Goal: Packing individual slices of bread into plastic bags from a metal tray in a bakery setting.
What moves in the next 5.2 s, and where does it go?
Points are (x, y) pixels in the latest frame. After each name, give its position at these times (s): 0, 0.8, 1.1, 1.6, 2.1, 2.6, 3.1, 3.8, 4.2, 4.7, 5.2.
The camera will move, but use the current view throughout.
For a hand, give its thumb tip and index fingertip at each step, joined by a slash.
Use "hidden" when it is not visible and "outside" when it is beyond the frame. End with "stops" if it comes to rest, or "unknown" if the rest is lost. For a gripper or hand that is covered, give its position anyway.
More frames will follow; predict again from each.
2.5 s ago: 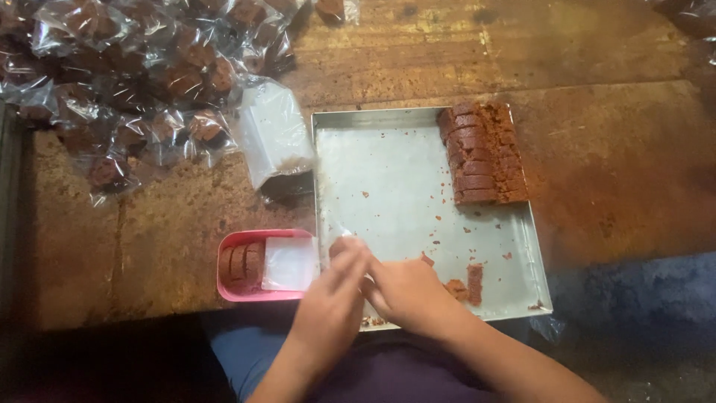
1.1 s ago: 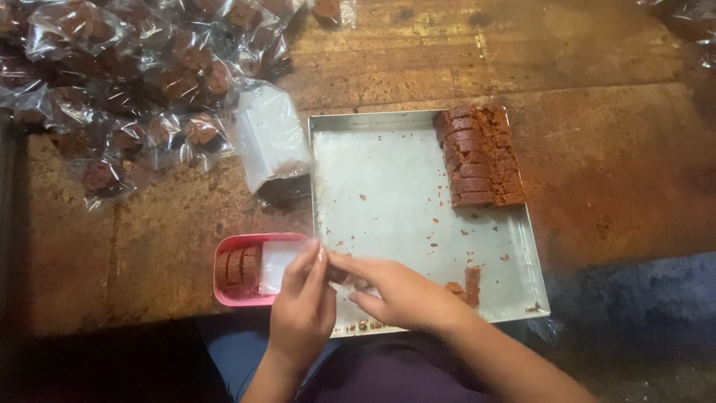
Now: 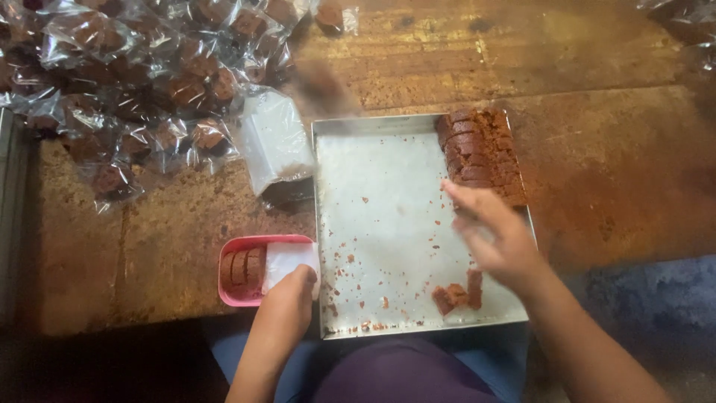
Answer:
brown bread slice: (474, 185) (474, 185) (474, 185) (467, 183) (403, 232) (358, 262) (367, 206) hidden hidden hidden hidden
brown bread slice: (472, 174) (472, 174) (472, 174) (472, 174) (472, 174) (472, 174) (472, 174) (387, 235) (326, 274) (434, 301) hidden
clear plastic bag: (292, 264) (349, 272) (375, 257) hidden hidden hidden hidden hidden hidden hidden hidden
clear plastic bag: hidden hidden (287, 270) (290, 265) (328, 267) (355, 253) (370, 210) hidden hidden hidden hidden
clear plastic bag: hidden hidden hidden hidden hidden (287, 269) (287, 269) (294, 268) (314, 271) (414, 299) hidden
left hand: (311, 278)/(306, 292) (348, 289)/(362, 248) (366, 294)/(384, 270) (308, 288)/(312, 284) (326, 288)/(336, 251) (365, 304)/(374, 280) (309, 287)/(314, 272) (291, 291)/(313, 261) (314, 289)/(319, 249) (350, 304)/(364, 298) (302, 287)/(308, 285)
right hand: (458, 224)/(448, 188) (377, 290)/(376, 275) (383, 274)/(383, 235) (461, 192)/(450, 185) (406, 251)/(423, 215) (372, 276)/(374, 241) (444, 223)/(431, 198) (392, 243)/(398, 211) (329, 295)/(326, 286) (413, 282)/(385, 283) (444, 122)/(462, 89)

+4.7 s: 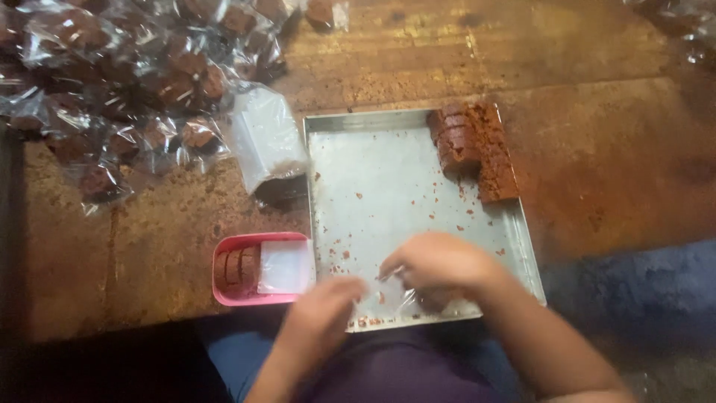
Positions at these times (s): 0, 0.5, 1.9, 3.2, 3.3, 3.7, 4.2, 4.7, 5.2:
brown bread slice: hidden (449, 157) (358, 226) (422, 301) (358, 230) hidden hidden hidden hidden
brown bread slice: hidden hidden hidden hidden hidden hidden (393, 284) (416, 322) (351, 280)
brown bread slice: hidden hidden (384, 249) (375, 241) (374, 240) (370, 233) (373, 244) stops
clear plastic bag: (284, 268) (288, 267) (288, 266) (411, 297) (359, 244) hidden hidden hidden hidden
clear plastic bag: hidden hidden hidden hidden hidden (286, 261) (290, 261) (314, 265) (338, 280)
left hand: (348, 300)/(362, 293) (299, 285)/(305, 283) (309, 282)/(313, 267) (338, 297)/(360, 276) (315, 273)/(315, 265) (304, 278)/(309, 270) (317, 277)/(320, 262) (324, 286)/(338, 260) (340, 293)/(349, 253)
right hand: (410, 277)/(382, 279) (439, 118)/(456, 85) (371, 212)/(352, 219) (413, 279)/(382, 288) (407, 246)/(364, 228) (368, 246)/(369, 212) (367, 262)/(371, 244) (407, 310)/(397, 303) (366, 302)/(364, 290)

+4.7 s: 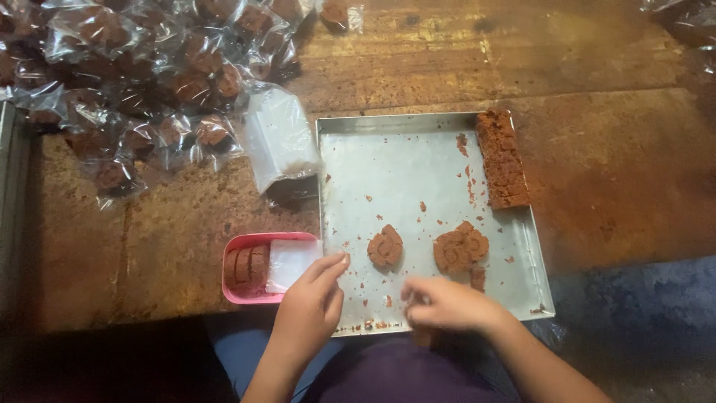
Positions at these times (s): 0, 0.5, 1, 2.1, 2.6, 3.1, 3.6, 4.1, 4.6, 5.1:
brown bread slice: (423, 327) (362, 284) (376, 262) hidden hidden hidden hidden hidden hidden hidden
brown bread slice: (385, 249) (385, 249) hidden (346, 271) (367, 265) (289, 220) hidden hidden hidden hidden
brown bread slice: (472, 243) (472, 243) (472, 243) (472, 243) (472, 243) (473, 240) (433, 238) (367, 269) (403, 278) hidden
brown bread slice: (452, 254) (452, 254) (452, 254) (452, 254) (452, 254) (452, 254) (452, 254) (452, 254) (418, 263) (393, 271)
clear plastic bag: (324, 266) (348, 283) (379, 254) hidden hidden hidden hidden hidden hidden hidden
clear plastic bag: hidden hidden (297, 268) (326, 268) (366, 263) (290, 220) hidden hidden hidden hidden
clear plastic bag: hidden hidden hidden hidden hidden hidden (298, 260) (351, 263) (401, 280) hidden
left hand: (333, 288)/(348, 262) (350, 296)/(360, 256) (394, 319)/(407, 286) (323, 288)/(330, 243) (390, 316)/(400, 291) (250, 230)/(269, 208) (316, 272)/(303, 285) (349, 286)/(368, 246) (398, 323)/(411, 303) (320, 275)/(319, 264)
right hand: (415, 315)/(405, 307) (376, 306)/(374, 294) (382, 263)/(384, 225) (353, 295)/(360, 280) (369, 264)/(369, 237) (466, 251)/(463, 228) (437, 251)/(435, 228) (376, 294)/(385, 285) (392, 274)/(384, 277) (393, 268)/(420, 279)

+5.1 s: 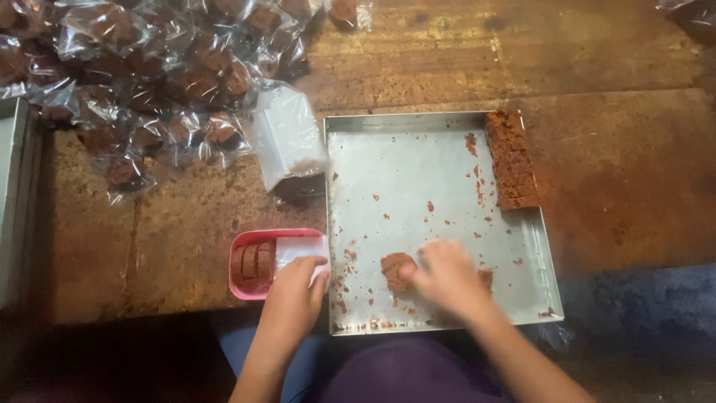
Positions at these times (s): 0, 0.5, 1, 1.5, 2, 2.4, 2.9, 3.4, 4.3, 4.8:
brown bread slice: (398, 271) (374, 262) (367, 259) (359, 257) (168, 83) (91, 29) stops
brown bread slice: hidden hidden hidden hidden hidden hidden hidden (408, 215) (375, 236) (374, 245)
brown bread slice: hidden hidden hidden hidden hidden (446, 174) (397, 189) stops
brown bread slice: hidden hidden hidden hidden hidden (444, 156) (392, 178) stops
chunk of sliced brown bread: (505, 125) (505, 125) (505, 125) (505, 125) (505, 125) (505, 125) (469, 136) (448, 198) (461, 236) (461, 236)
clear plastic bag: (302, 257) (305, 257) (315, 261) (363, 256) (160, 95) (88, 24) (88, 24) (88, 24) (88, 24) hidden
left hand: (325, 274)/(325, 263) (329, 276)/(317, 281) (313, 283)/(332, 249) (384, 300)/(392, 270) (221, 216)/(152, 180) (309, 265)/(281, 228) (317, 263)/(317, 257) (314, 277)/(320, 266) (314, 280)/(321, 276) (312, 282)/(314, 276)
right hand: (398, 268)/(426, 279) (386, 273)/(369, 246) (376, 283)/(386, 254) (375, 262)/(374, 225) (500, 185)/(516, 158) (483, 165)/(478, 152) (464, 142)/(465, 132) (442, 198)/(444, 193) (384, 256)/(399, 231) (384, 263)/(398, 240)

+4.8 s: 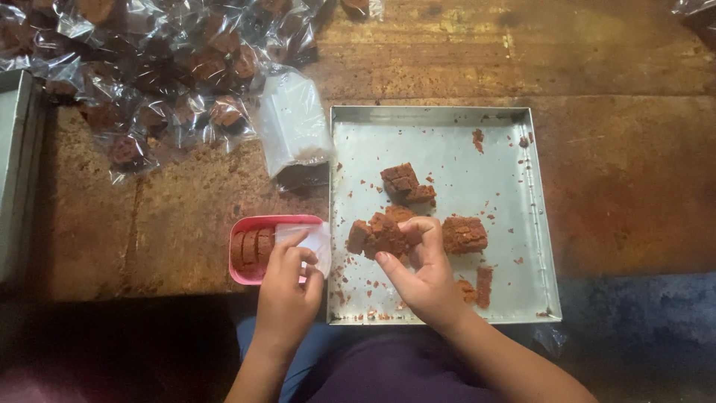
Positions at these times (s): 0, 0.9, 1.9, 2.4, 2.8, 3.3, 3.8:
brown bread slice: (375, 237) (349, 252) (361, 257) (404, 218) hidden hidden hidden
brown bread slice: hidden (430, 235) (430, 235) (429, 246) (427, 254) (372, 260) (439, 276)
clear plastic bag: (307, 246) (346, 248) (366, 248) (403, 217) hidden hidden hidden
clear plastic bag: hidden hidden hidden (304, 246) (305, 245) (355, 252) (400, 267)
left hand: (311, 271)/(313, 266) (357, 281)/(370, 251) (389, 278)/(366, 234) (318, 256)/(316, 265) (315, 261)/(319, 264) (353, 271)/(372, 229) (349, 261)/(362, 257)
right hand: (384, 256)/(400, 234) (361, 273)/(362, 227) (370, 278)/(378, 224) (464, 258)/(430, 216) (429, 270)/(435, 256) (383, 283)/(385, 271) (428, 264)/(385, 248)

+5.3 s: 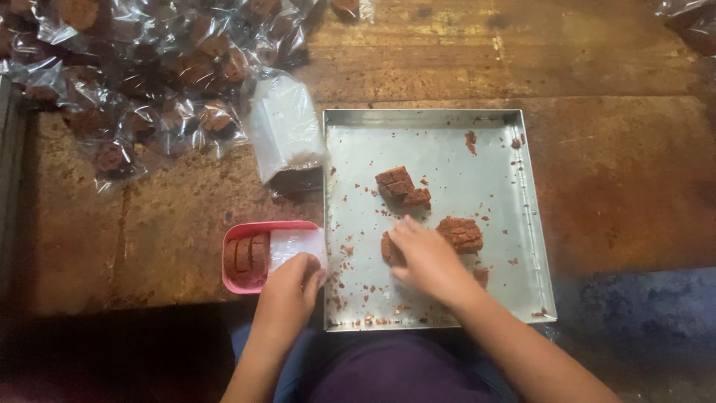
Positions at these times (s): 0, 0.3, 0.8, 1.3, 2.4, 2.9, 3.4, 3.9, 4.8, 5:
brown bread slice: (395, 243) (371, 237) (356, 262) hidden hidden hidden hidden hidden hidden hidden
brown bread slice: (416, 197) (416, 197) (416, 197) (413, 199) (326, 136) (396, 40) stops
brown bread slice: (396, 187) (396, 187) (396, 187) (396, 187) (392, 189) (353, 234) (352, 250) (264, 95) stops
brown bread slice: (392, 176) (392, 176) (392, 176) (392, 176) (392, 176) (392, 176) (392, 176) (385, 176) (357, 234) (403, 274)
clear plastic bag: (299, 251) (297, 253) (345, 254) hidden hidden hidden hidden hidden hidden hidden
clear plastic bag: hidden hidden hidden (298, 248) (326, 136) (393, 41) stops
clear plastic bag: hidden hidden hidden hidden (296, 252) (303, 251) (353, 252) (264, 93) stops
clear plastic bag: hidden hidden hidden hidden hidden hidden (296, 252) (295, 252) (361, 242) (395, 279)
left hand: (322, 274)/(313, 279) (314, 267)/(314, 261) (337, 284)/(347, 250) (320, 270)/(307, 278) (321, 266)/(310, 253) (312, 274)/(329, 250) (366, 285)/(363, 260) (317, 274)/(314, 277) (353, 301)/(373, 279) (326, 274)/(324, 262)
right hand: (392, 276)/(387, 233) (372, 245)/(372, 213) (349, 269)/(351, 226) (417, 211)/(421, 193) (388, 216)/(371, 195) (352, 245)/(361, 217) (362, 257)/(349, 209) (399, 191)/(394, 183) (363, 261)/(357, 210) (427, 268)/(376, 264)

